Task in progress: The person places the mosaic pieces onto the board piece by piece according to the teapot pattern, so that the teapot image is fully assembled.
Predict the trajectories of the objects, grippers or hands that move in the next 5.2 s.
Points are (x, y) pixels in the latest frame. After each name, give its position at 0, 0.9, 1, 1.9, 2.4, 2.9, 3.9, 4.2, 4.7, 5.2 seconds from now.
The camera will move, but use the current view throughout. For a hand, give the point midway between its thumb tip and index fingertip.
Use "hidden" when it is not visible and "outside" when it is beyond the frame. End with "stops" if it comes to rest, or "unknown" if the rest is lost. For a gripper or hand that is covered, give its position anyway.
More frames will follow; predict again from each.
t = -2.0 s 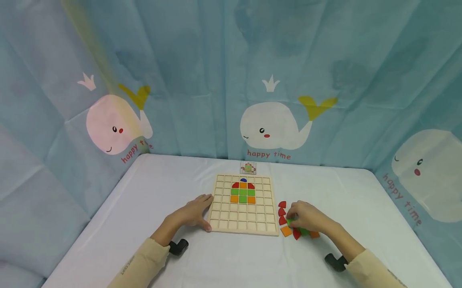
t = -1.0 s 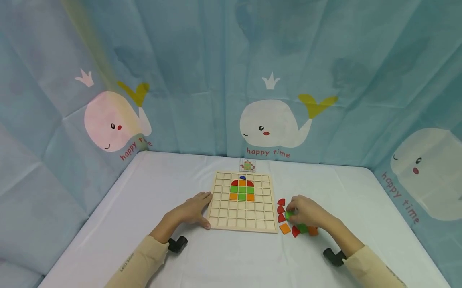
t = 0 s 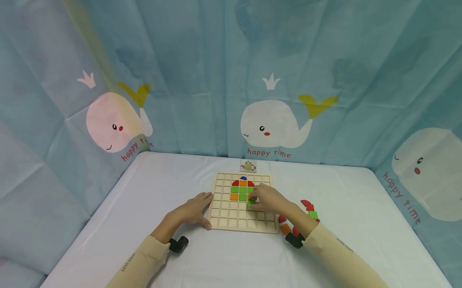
green square tile: (250, 203) (234, 203) stops
orange square tile: hidden (306, 218) (306, 218) (306, 218) (306, 218) (306, 218) (306, 216) (301, 212) (289, 207) (272, 202)
right hand: (245, 207) (230, 208) (230, 208) (240, 207) (266, 207) (292, 215) (299, 221) (294, 217) (282, 211) (265, 206)

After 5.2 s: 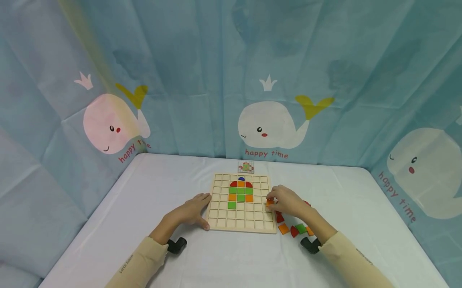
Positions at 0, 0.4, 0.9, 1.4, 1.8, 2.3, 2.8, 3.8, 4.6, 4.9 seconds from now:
orange square tile: (270, 202) (258, 201) (246, 201) (240, 205) stops
right hand: (264, 206) (251, 205) (238, 207) (234, 208) (243, 206) (241, 211) (246, 209) (293, 230) (298, 234) (296, 227)

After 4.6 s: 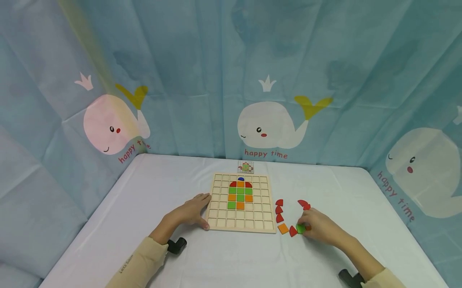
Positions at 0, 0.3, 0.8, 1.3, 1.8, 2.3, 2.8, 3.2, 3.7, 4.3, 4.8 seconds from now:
green square tile: (300, 229) (298, 222) (285, 210) (269, 202) (252, 205) (248, 205) stops
right hand: (297, 233) (296, 226) (282, 213) (264, 205) (247, 208) (243, 208) (243, 209) (243, 209) (248, 208) (271, 223) (278, 233)

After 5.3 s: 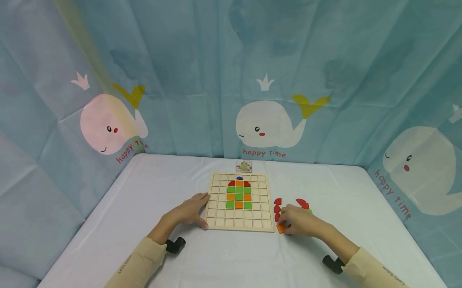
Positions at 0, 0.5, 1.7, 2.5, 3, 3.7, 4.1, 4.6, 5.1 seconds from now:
orange square tile: (282, 228) (281, 226) (262, 208) (239, 208) (231, 211) stops
right hand: (277, 232) (276, 231) (257, 212) (234, 212) (225, 214) (225, 215) (236, 208) (258, 205) (281, 206)

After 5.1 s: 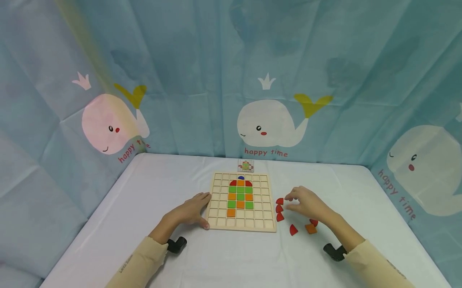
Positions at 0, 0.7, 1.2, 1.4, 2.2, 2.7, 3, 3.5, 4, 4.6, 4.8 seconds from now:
green square tile: (311, 213) (311, 213) (310, 213) (311, 213) (311, 212) (305, 210) (297, 207) (282, 204) (263, 202) (245, 209) (241, 211)
right hand: (283, 206) (302, 215) (307, 218) (307, 218) (308, 218) (302, 215) (293, 211) (277, 207) (258, 206) (239, 213) (235, 216)

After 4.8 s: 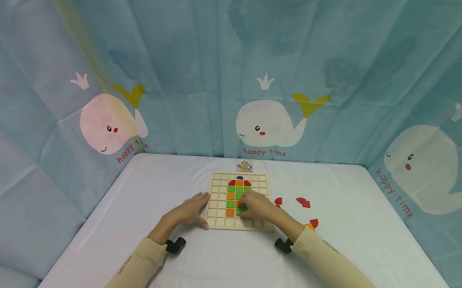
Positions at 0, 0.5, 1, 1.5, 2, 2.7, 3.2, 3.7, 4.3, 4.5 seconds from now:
right hand: (234, 215) (233, 216) (243, 211) (270, 208) (292, 219) (302, 233) (302, 233) (303, 234) (300, 231) (298, 229)

